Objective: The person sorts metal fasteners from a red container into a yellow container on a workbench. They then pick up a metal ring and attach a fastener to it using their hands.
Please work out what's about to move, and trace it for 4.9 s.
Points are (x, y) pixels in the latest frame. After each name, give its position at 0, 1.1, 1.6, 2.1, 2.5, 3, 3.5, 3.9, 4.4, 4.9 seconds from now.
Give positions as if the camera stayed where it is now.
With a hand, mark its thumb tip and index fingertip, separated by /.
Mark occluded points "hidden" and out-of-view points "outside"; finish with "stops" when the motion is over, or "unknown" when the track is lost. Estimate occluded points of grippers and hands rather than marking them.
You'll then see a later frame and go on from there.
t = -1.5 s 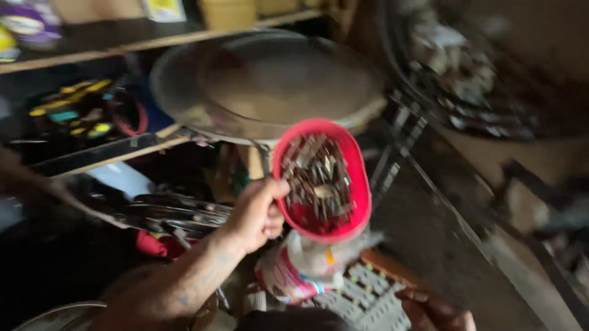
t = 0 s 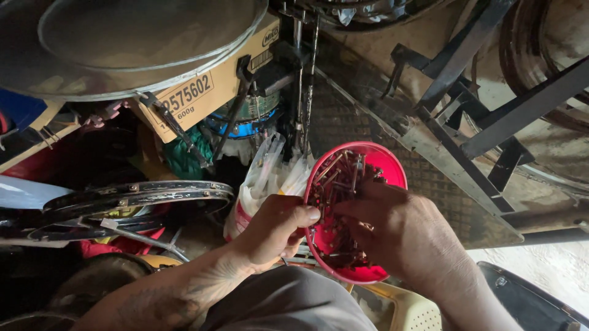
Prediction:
red oval container full of bolts: (355, 211) (345, 207) (343, 207) (347, 216) (346, 212) (390, 236) (467, 301) outside outside outside
left hand: (315, 214)/(301, 228) (307, 207)/(295, 223) (307, 209)/(285, 223) (309, 213)/(290, 233) (307, 212)/(293, 227) (351, 233)/(335, 244) (438, 291)/(416, 291) outside outside outside
right hand: (348, 229)/(331, 210) (307, 234)/(320, 225) (333, 229)/(318, 215) (328, 224)/(319, 196) (416, 198)/(402, 181) (447, 255)/(440, 248) outside outside outside outside

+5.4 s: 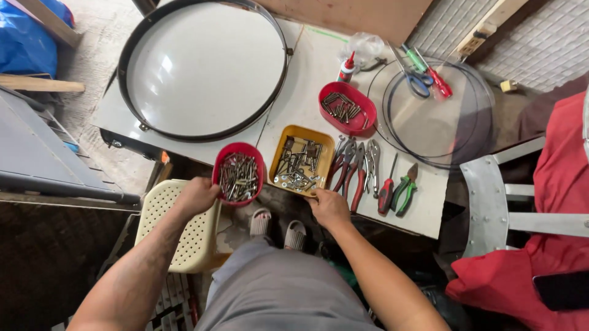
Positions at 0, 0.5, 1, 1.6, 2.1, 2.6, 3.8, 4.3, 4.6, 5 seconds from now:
red oval container full of bolts: (238, 175) (256, 151) (257, 150) (239, 151) (232, 142) stops
left hand: (220, 187)/(218, 196) (234, 149)/(229, 154) (256, 149)/(261, 150) (235, 146)/(227, 146) (244, 157)/(246, 155) (244, 154)/(258, 150) (231, 148)/(245, 150) (231, 162)/(233, 167) (232, 153)/(240, 154) (239, 171)/(237, 168)
right hand: (310, 200)/(311, 195) (316, 209)/(321, 196) (310, 208)/(315, 201) (304, 200)/(309, 193) (257, 186)/(256, 179) (253, 182)/(259, 177) (257, 178)/(259, 170) stops

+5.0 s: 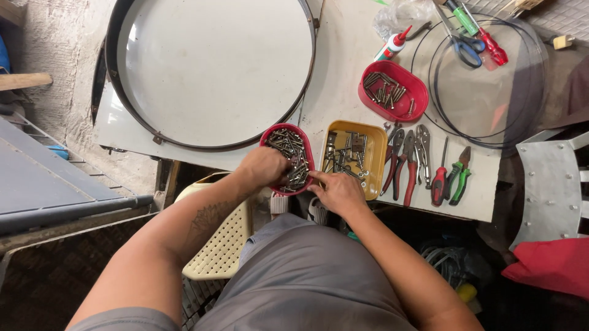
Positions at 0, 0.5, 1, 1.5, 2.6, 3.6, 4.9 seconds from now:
left hand: (283, 179)/(279, 175) (295, 185)/(297, 174) (287, 166)/(286, 162) (302, 176)/(298, 171) (278, 177)/(275, 180) (291, 180)/(286, 183) (272, 165)/(287, 160)

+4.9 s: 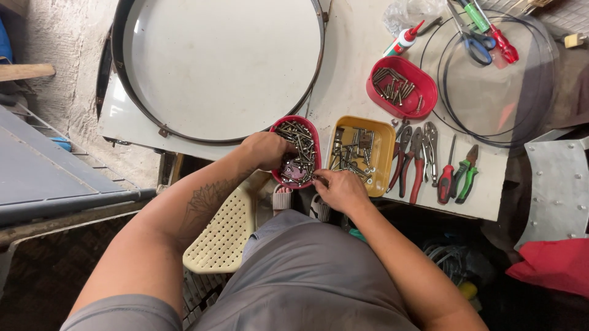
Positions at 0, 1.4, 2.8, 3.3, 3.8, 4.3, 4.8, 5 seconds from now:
small metal bolt fastener: hidden (307, 165) (380, 157) (398, 174) (393, 180) stops
left hand: (278, 159)/(293, 154) (301, 173)/(298, 165) (381, 177)/(383, 168) (412, 182)/(410, 174) (395, 189)/(395, 182) (397, 194)/(394, 192) stops
right hand: (317, 185)/(315, 177) (316, 180)/(312, 167) (386, 154)/(378, 152) (399, 175)/(396, 165) (393, 185)/(394, 173) (398, 169)/(385, 186) (402, 172)/(387, 180) (400, 167)/(387, 188)

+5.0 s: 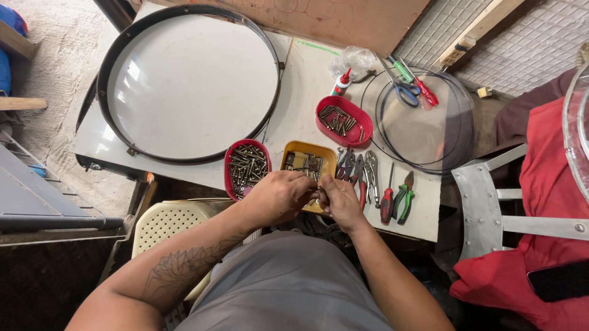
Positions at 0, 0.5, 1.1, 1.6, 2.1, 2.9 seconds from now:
red oval container full of bolts: (248, 169) (248, 169) (248, 169) (248, 169) (247, 171) (242, 194)
small metal bolt fastener: (318, 188) (312, 185) (294, 170) (275, 153) (274, 163) (321, 213)
left hand: (313, 194)/(311, 189) (307, 191)/(306, 184) (290, 180)/(287, 175) (270, 163)/(268, 154) (234, 163)/(225, 165) (238, 229)/(235, 221)
right hand: (328, 176)/(320, 196) (319, 184)/(314, 184) (299, 161)/(299, 185) (283, 141)/(274, 158) (287, 144)/(269, 151) (323, 207)/(314, 211)

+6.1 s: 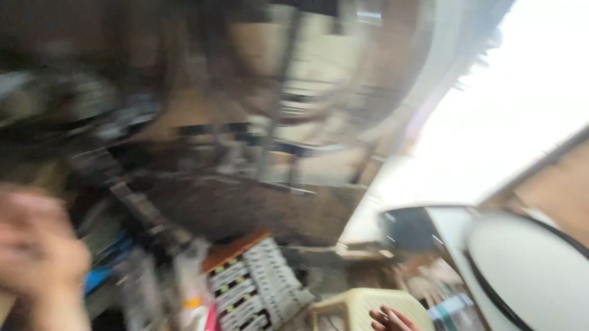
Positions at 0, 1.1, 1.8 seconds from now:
left hand: (36, 201)/(41, 199) outside outside
right hand: (391, 316)/(382, 308) outside outside

